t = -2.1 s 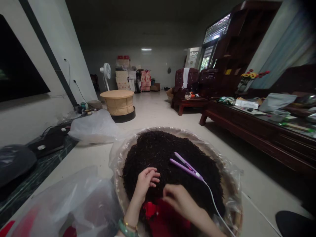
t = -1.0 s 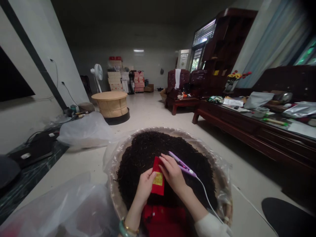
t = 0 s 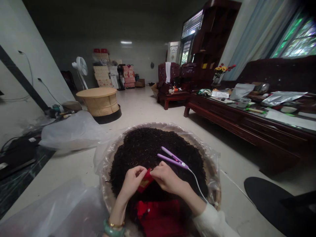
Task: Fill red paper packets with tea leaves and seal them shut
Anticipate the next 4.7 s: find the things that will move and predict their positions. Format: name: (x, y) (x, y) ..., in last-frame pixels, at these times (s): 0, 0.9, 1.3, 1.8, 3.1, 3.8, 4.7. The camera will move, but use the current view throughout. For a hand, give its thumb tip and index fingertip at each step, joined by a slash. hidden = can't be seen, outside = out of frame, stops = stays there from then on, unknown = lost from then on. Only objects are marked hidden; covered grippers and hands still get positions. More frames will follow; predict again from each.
red paper packet: (145, 180) (148, 172) (138, 169) (137, 168) (138, 163) (147, 157) (147, 154)
left hand: (147, 169)/(148, 174) (144, 176)/(149, 163) (141, 170)/(139, 163) (141, 169)/(136, 161) (142, 164)/(138, 156) (149, 159)/(146, 151) (149, 156)/(145, 149)
right hand: (154, 176)/(153, 183) (145, 166)/(141, 176) (157, 159)/(153, 163) (146, 152)/(153, 143) (154, 145)/(154, 145) (165, 131)/(154, 134) (154, 138)/(145, 134)

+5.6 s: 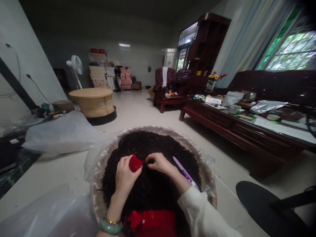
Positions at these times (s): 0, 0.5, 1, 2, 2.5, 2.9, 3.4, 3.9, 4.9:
purple heat sealer: (185, 172) (185, 172) (185, 172) (185, 172) (185, 172) (185, 172) (185, 172) (181, 172) (152, 169)
red paper packet: (135, 163) (138, 162) (138, 163) (143, 174) (142, 172) (141, 174) (146, 186) (143, 179) (143, 184)
left hand: (139, 165)/(133, 155) (140, 164)/(134, 155) (143, 166)/(131, 152) (147, 168)/(147, 164) (147, 172)/(145, 167) (142, 164)/(143, 162) (153, 175)/(152, 171) (151, 173)/(148, 169) (149, 175)/(148, 168)
right hand: (149, 166)/(144, 163) (143, 152)/(138, 149) (142, 159)/(140, 161) (144, 159)/(143, 159) (150, 146)/(148, 147) (142, 162)/(144, 163) (138, 164)/(144, 168) (176, 172)/(177, 161) (149, 168)/(146, 166)

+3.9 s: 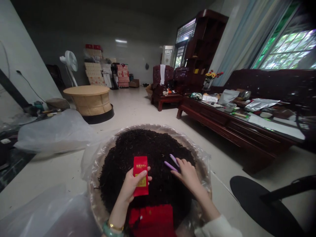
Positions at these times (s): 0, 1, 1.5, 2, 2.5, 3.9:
purple heat sealer: (178, 169) (151, 164) stops
red paper packet: (141, 176) (140, 182) stops
left hand: (148, 170)/(146, 166) (147, 172)/(146, 166) (141, 161)/(143, 159) stops
right hand: (173, 169)/(175, 158) (147, 165)/(144, 163) stops

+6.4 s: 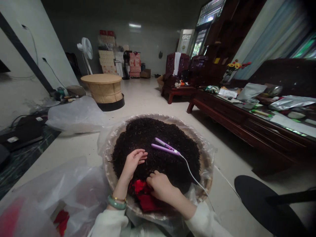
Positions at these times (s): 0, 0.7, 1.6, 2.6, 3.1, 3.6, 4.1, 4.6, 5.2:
red paper packet: hidden (154, 171) (144, 158) (146, 168) (152, 174) (154, 168) (150, 166) (144, 163) (138, 158)
red paper packet: hidden (158, 181) (155, 179) (152, 164) stops
red paper packet: hidden hidden hidden hidden hidden (153, 179) (147, 184) stops
left hand: (144, 151)/(145, 151) (150, 165)/(149, 164) (137, 157)/(138, 157) (146, 165)/(145, 155) (152, 171)/(151, 159) (151, 165)/(154, 164) (143, 161)/(146, 162) (129, 153)/(135, 152) (134, 161)/(139, 151)
right hand: (153, 191)/(150, 187) (157, 168)/(155, 162) (157, 157)/(153, 160) (152, 157)/(148, 150) (157, 165)/(156, 165) (163, 165)/(165, 168) (153, 171)/(150, 166) (149, 160)/(140, 162) (134, 155)/(132, 166)

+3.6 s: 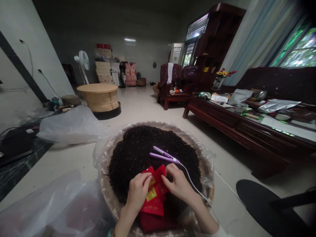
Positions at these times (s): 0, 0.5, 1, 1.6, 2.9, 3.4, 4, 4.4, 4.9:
red paper packet: (153, 180) (149, 177) (143, 175) (136, 170) (124, 161) (127, 158) (136, 152) stops
red paper packet: (153, 192) (146, 198) stops
left hand: (150, 176)/(154, 175) (142, 172)/(145, 173) (127, 164)/(133, 163) (133, 172)/(137, 162) (127, 162)/(121, 154) (131, 159)/(125, 151) (136, 155)/(135, 146) (138, 154)/(134, 145) (139, 152)/(132, 145)
right hand: (163, 175)/(165, 179) (153, 183)/(150, 178) (148, 171)/(138, 173) (132, 167)/(130, 178) (135, 173)/(137, 161) (140, 151)/(139, 146) (152, 128)/(143, 131) (147, 128)/(134, 132) (136, 140)/(131, 136)

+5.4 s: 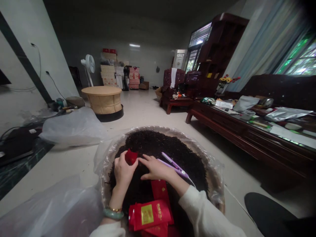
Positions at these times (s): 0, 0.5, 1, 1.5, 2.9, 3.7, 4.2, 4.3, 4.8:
red paper packet: (131, 157) (133, 159) (138, 158) (141, 159) (128, 168) (137, 162) stops
left hand: (135, 158)/(127, 151) (135, 161)/(130, 153) (140, 162)/(135, 152) (146, 164)/(137, 151) (134, 168)/(122, 154) (140, 164)/(128, 149) (142, 161)/(129, 148) (142, 161)/(130, 149) (142, 162)/(134, 154)
right hand: (143, 181)/(138, 159) (149, 170)/(144, 166) (143, 154)/(138, 145) (144, 157)/(137, 147) (146, 176)/(140, 168) (144, 157)/(136, 147) (137, 161)/(139, 158) (139, 163)/(139, 163) (147, 147)/(144, 144)

